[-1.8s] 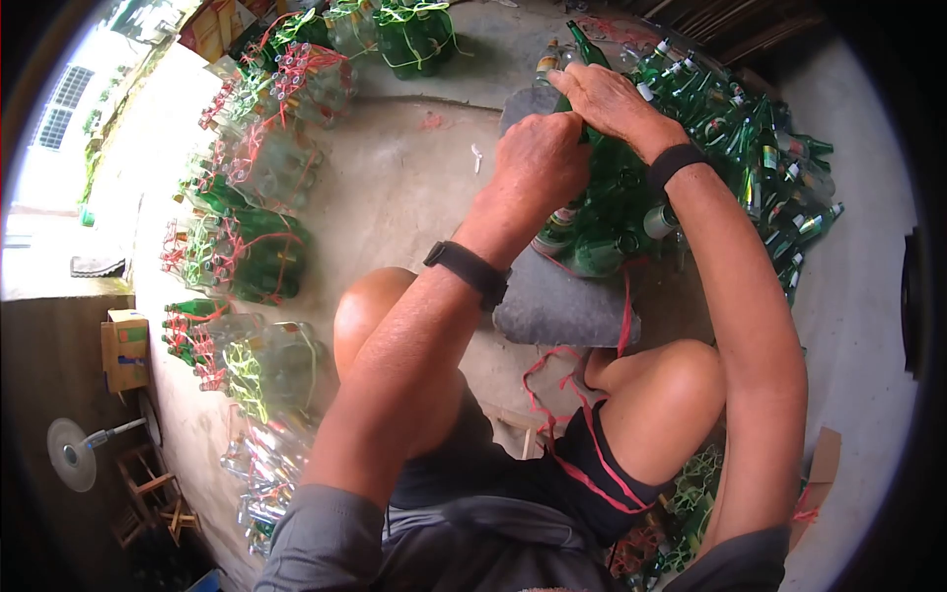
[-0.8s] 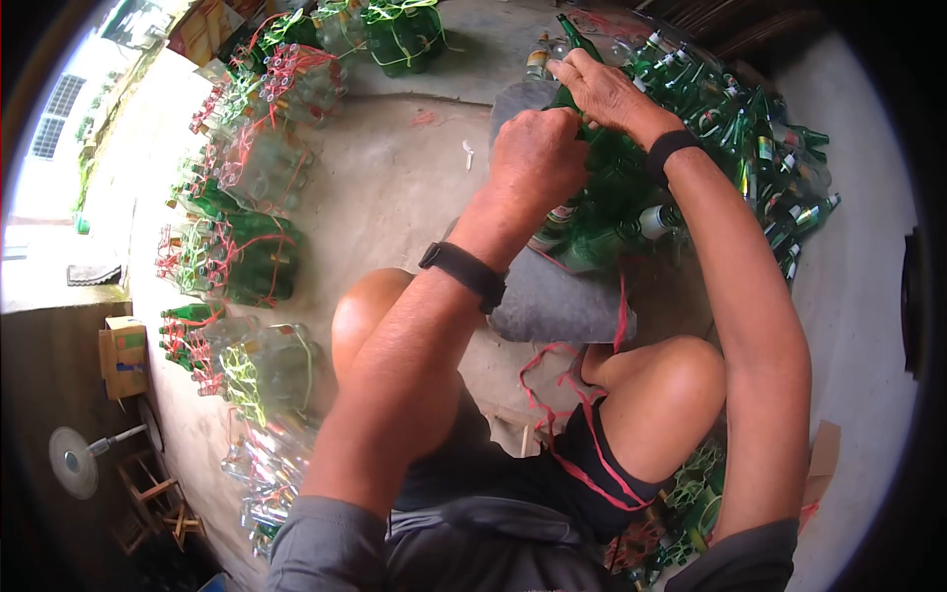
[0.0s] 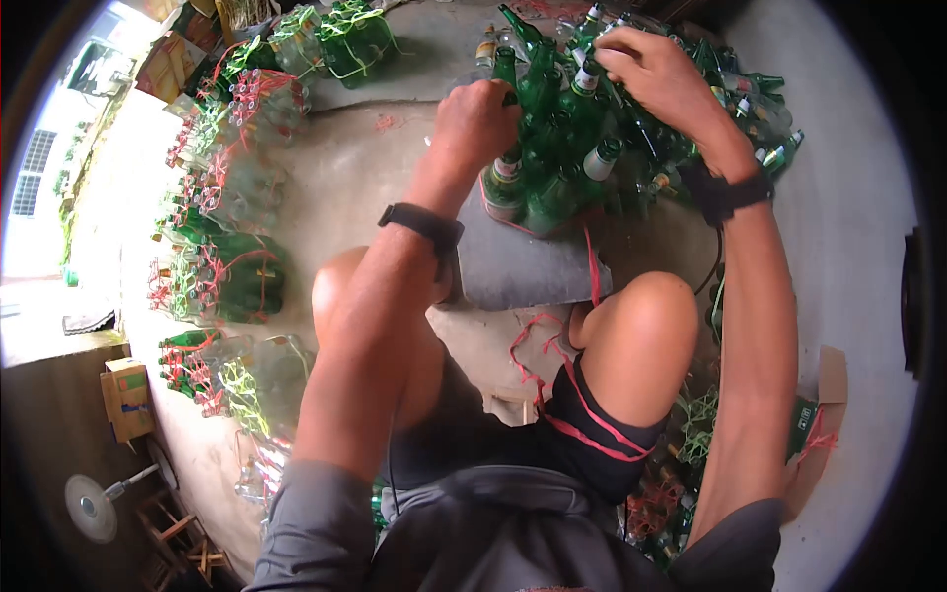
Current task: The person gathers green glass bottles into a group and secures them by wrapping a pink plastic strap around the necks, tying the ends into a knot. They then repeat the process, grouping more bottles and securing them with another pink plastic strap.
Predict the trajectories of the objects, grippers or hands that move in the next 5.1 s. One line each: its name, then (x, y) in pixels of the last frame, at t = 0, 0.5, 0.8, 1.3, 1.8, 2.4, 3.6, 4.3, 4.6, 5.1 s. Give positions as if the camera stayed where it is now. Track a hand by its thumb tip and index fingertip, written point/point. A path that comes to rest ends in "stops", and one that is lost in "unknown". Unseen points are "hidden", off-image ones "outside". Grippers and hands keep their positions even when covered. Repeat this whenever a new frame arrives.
pink plastic strap: (562, 425) (560, 438) (575, 450) (589, 439) (611, 449) (620, 462) (601, 447) stops
left hand: (514, 110)/(509, 101) (513, 108)/(510, 95) (511, 105)/(509, 89) (493, 105)/(491, 80) (467, 110)/(447, 87) (618, 255)/(623, 225) (645, 277)/(635, 272) (643, 279)/(637, 276) (643, 279)/(639, 278) (640, 286)/(634, 273)
right hand: (603, 55)/(600, 49) (597, 264)/(590, 255) (612, 257)/(611, 270) (643, 304)/(636, 305) (659, 332)/(649, 330) (662, 344)/(654, 338) (649, 336)/(643, 327) unknown

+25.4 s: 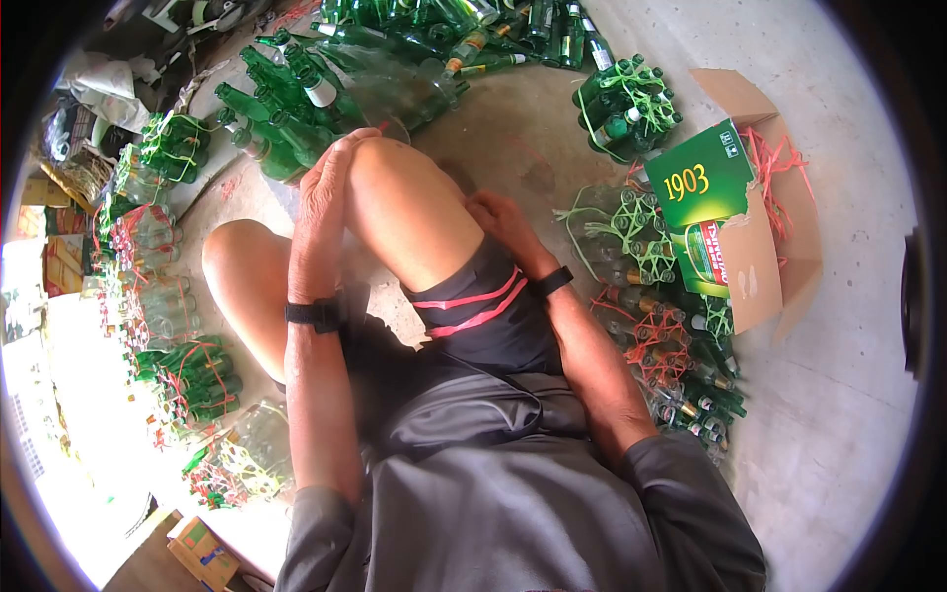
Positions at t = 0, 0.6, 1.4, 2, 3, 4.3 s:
pink plastic strap: (468, 300) (469, 300) (472, 300) (474, 297) (442, 303) (459, 302)
left hand: (343, 138)/(377, 135) (345, 140)/(377, 134) (343, 140)/(373, 135) (335, 145)/(370, 135) (339, 121)/(294, 104) (388, 107)/(392, 103)
right hand: (471, 207)/(470, 209) (470, 207)/(469, 210) (470, 208)/(469, 209) (477, 196)/(473, 196) (361, 87)/(366, 98) (466, 111)/(476, 104)

